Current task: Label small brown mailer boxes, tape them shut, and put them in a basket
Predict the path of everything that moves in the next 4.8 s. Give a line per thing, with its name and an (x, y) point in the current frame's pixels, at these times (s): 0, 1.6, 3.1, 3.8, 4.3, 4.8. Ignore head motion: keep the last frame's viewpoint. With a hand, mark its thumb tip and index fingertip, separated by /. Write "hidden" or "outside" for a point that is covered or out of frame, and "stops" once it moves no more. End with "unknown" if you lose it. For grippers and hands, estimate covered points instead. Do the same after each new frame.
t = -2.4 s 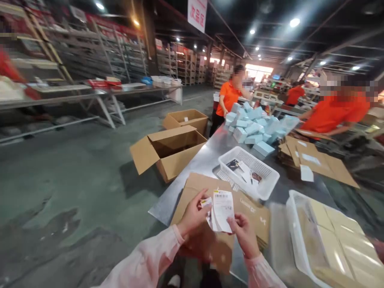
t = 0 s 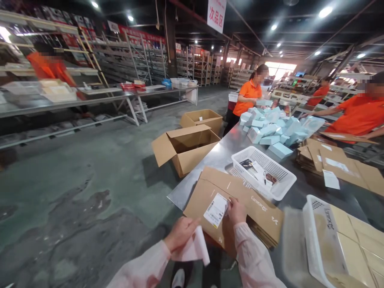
strip of white shipping labels on backing paper: (193, 248) (198, 235) hidden hidden hidden hidden
left hand: (200, 219)/(191, 235) (204, 215)/(206, 209) unknown

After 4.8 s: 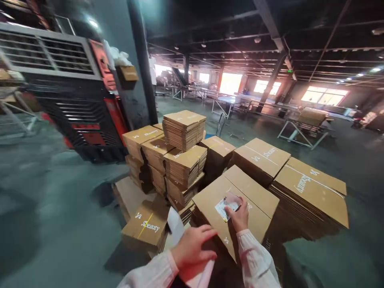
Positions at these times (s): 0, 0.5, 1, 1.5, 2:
strip of white shipping labels on backing paper: (189, 260) (187, 217) (191, 215) (200, 221) (206, 182)
white shipping label: (226, 208) (223, 219) (225, 217) (232, 217) (276, 173)
flat brown mailer box: (236, 206) (236, 206) (236, 206) (236, 222) (279, 177)
left hand: (214, 258)/(219, 233) (211, 246)/(221, 227) (213, 241)/(223, 226) (208, 198)/(206, 198) (213, 152)/(209, 169)
right hand: (227, 205)/(238, 197) (224, 209)/(225, 198) (229, 201)/(231, 191) (258, 255)/(270, 259) (254, 174)/(258, 169)

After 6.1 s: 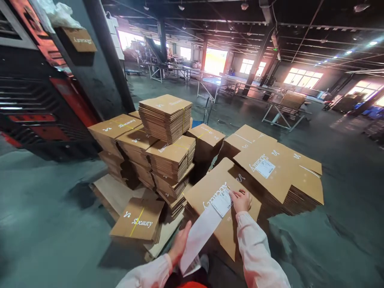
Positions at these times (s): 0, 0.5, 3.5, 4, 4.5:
strip of white shipping labels on backing paper: (198, 236) (188, 216) hidden hidden hidden
right hand: (232, 193)/(236, 190) (214, 244)/(212, 229) unknown

